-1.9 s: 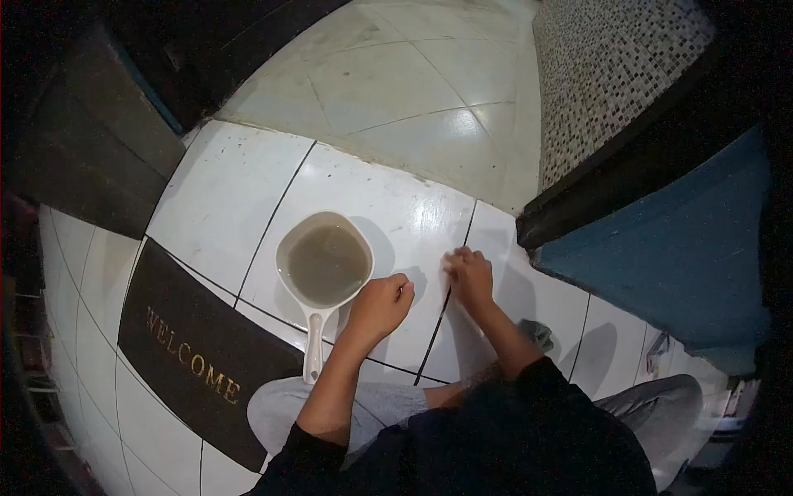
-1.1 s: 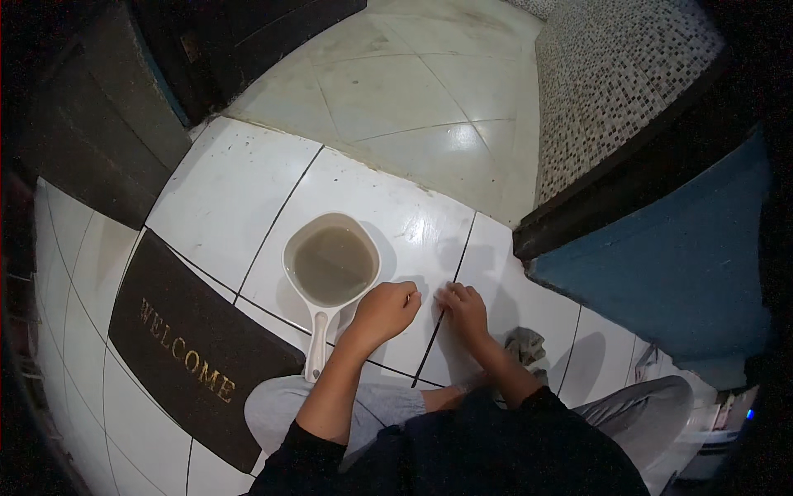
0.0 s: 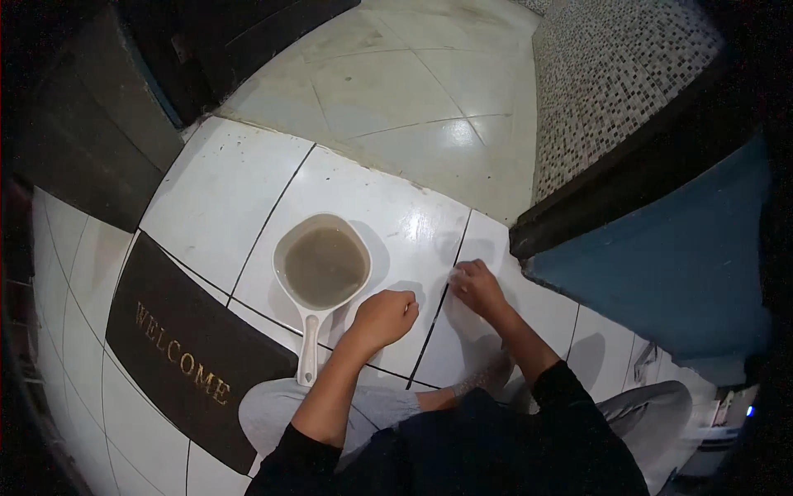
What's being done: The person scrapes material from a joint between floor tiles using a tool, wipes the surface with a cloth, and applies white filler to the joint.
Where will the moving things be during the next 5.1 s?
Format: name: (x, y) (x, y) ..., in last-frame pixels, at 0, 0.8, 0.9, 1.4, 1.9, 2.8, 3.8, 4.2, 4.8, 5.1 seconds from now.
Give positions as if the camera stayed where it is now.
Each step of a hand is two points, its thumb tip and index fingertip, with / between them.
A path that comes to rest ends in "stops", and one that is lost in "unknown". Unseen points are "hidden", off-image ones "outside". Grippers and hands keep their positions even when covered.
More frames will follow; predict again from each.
small white sponge block: (455, 275) (467, 251) (461, 261) (473, 226) (477, 216) hidden (388, 254) hidden hidden hidden
left hand: (415, 306)/(408, 309) (417, 309)/(408, 313) (416, 309)/(407, 312) (418, 309)/(408, 313) (417, 310)/(408, 313) (296, 280)/(275, 276) (289, 256)/(274, 241) (300, 253)/(281, 235) (316, 258)/(306, 242) (274, 252)/(287, 252)
right hand: (459, 284)/(456, 275) (466, 262)/(467, 258) (463, 270)/(463, 266) (475, 231)/(475, 228) (477, 221)/(479, 219) (324, 279)/(317, 264) (386, 259)/(386, 241) (409, 327)/(406, 316) (401, 314)/(397, 302) (381, 351)/(374, 342)

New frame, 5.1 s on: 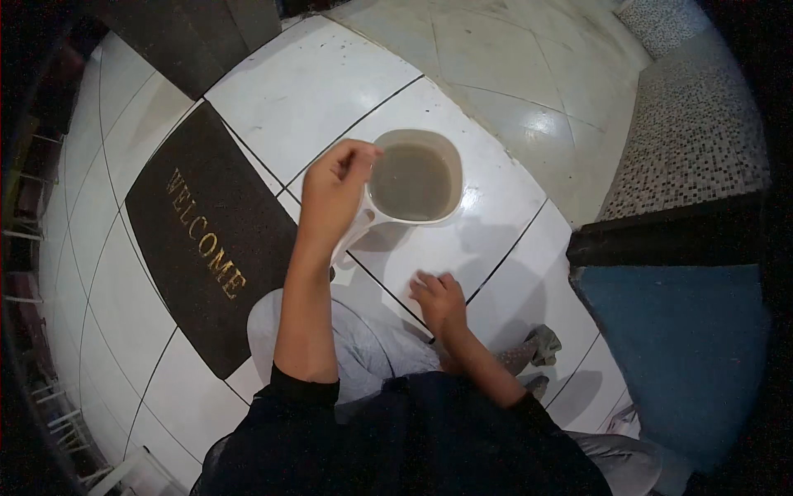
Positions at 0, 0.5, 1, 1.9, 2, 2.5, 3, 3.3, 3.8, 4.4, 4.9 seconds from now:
left hand: (368, 151)/(378, 158) (346, 131)/(363, 139) (354, 135)/(368, 144) (374, 138)/(390, 151) (377, 140)/(394, 153) (387, 143)/(401, 153) (390, 143)/(404, 154) (389, 142)/(404, 154) (390, 141)/(406, 153) (400, 148)/(414, 165) (419, 161)/(430, 182)
right hand: (413, 298)/(410, 287) (406, 308)/(398, 294) (396, 304)/(389, 291) (390, 297)/(384, 285) (374, 281)/(368, 270) (378, 285)/(372, 272) (382, 289)/(375, 277) (413, 328)/(414, 311) (430, 334)/(423, 316) (475, 295)/(470, 284) (482, 273)/(482, 262)

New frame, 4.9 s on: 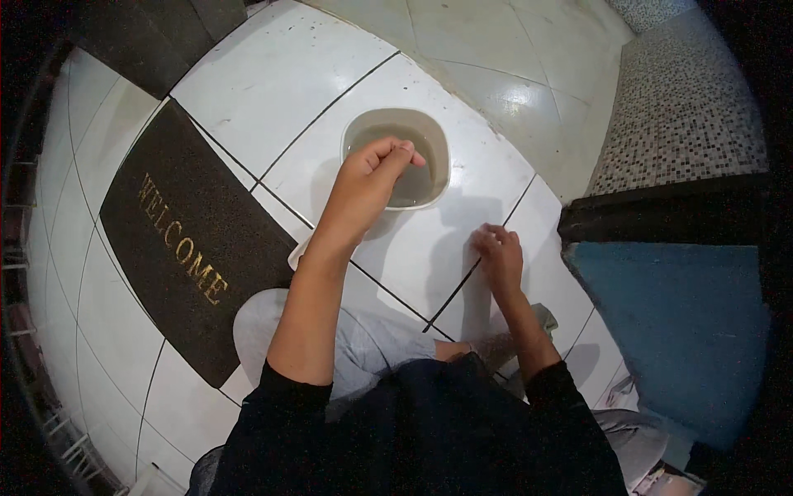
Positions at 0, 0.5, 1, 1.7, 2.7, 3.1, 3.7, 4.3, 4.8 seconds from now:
small white sponge block: hidden hidden hidden (465, 186) hidden hidden hidden hidden (454, 265)
left hand: (406, 143)/(419, 165) (398, 139)/(411, 159) (405, 144)/(415, 168) (406, 142)/(415, 166) (412, 155)/(419, 179) (412, 159)/(418, 182) (418, 165)/(422, 189) (421, 167)/(424, 191) (428, 169)/(431, 193)
right hand: (474, 254)/(473, 243) (474, 234)/(471, 225) (452, 234)/(451, 227) (466, 198)/(463, 195) (450, 243)/(451, 233) (447, 246)/(451, 241) (461, 234)/(463, 229) (469, 235)/(475, 227) (457, 266)/(461, 258)

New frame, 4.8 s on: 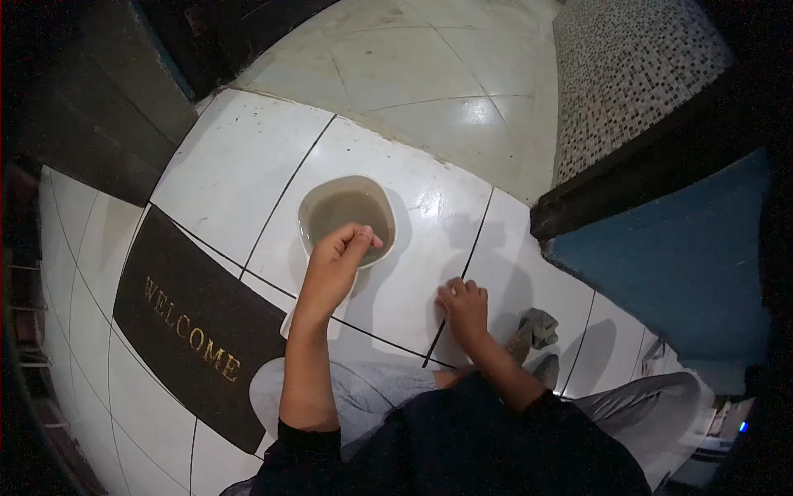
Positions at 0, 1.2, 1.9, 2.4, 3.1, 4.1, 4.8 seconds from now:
small white sponge block: (440, 296) (448, 281) (450, 277) (448, 272) (445, 275) (429, 268) hidden
left hand: (369, 226)/(380, 246) (419, 302)/(404, 299) (412, 305)/(393, 305) (411, 304)/(393, 303) (414, 302)/(395, 303) stops
right hand: (443, 296)/(445, 288) (449, 289)/(449, 274) (453, 292)/(448, 283) (452, 288)/(452, 283) (452, 290)/(448, 282) (433, 277)/(434, 273) (445, 261)/(444, 255)

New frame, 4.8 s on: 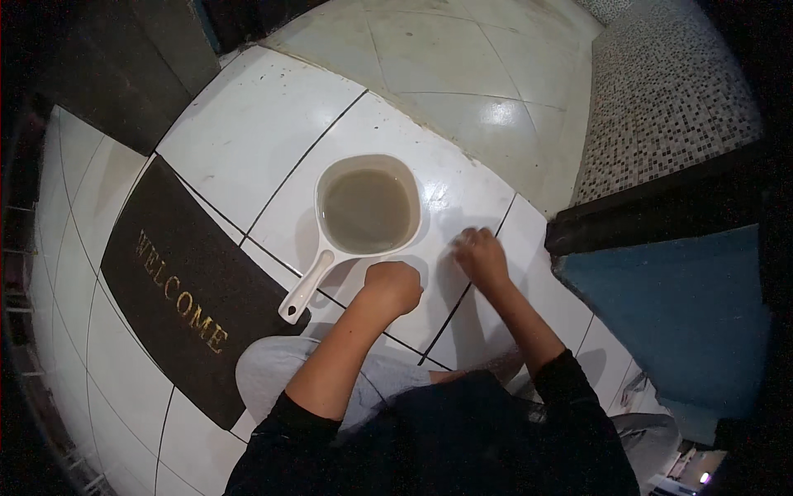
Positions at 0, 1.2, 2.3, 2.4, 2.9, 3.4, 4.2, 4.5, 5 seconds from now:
small white sponge block: hidden hidden (461, 216) (461, 221) (451, 216) (455, 187) (470, 163) (445, 203) (444, 201)
right hand: (454, 261)/(454, 255) (471, 243)/(473, 233) (463, 219)/(467, 215) (464, 220)/(466, 217) (452, 215)/(455, 211) (459, 189)/(460, 187) (469, 168)/(471, 165) (448, 204)/(449, 201) (444, 202)/(448, 199)

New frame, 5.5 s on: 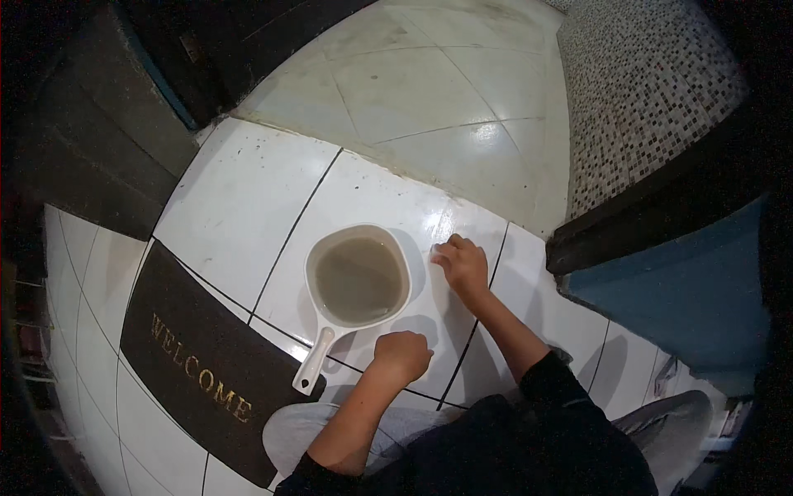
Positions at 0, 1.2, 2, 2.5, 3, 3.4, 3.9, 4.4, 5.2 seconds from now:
small white sponge block: (435, 254) (425, 255) (450, 272) (455, 263) (614, 296) (521, 339) (507, 354) (507, 354) hidden
grey-green cloth: (560, 356) (560, 356) (560, 356) (560, 356) (560, 356) (560, 356) (545, 352) (520, 366) (475, 406)
left hand: (431, 353)/(413, 351) (427, 348)/(411, 349) (432, 344)/(416, 345) (431, 340)/(413, 340) (437, 363)/(424, 356) (434, 358)/(423, 359) (434, 350)/(427, 348) (468, 356)/(455, 299) (433, 338)/(430, 333)
right hand: (438, 254)/(440, 251) (429, 254)/(433, 251) (452, 285)/(464, 261) (455, 266)/(463, 253) (601, 271)/(590, 265) (500, 323)/(509, 307) (536, 332)/(554, 323) (515, 328)/(531, 320) (479, 369)/(487, 347)

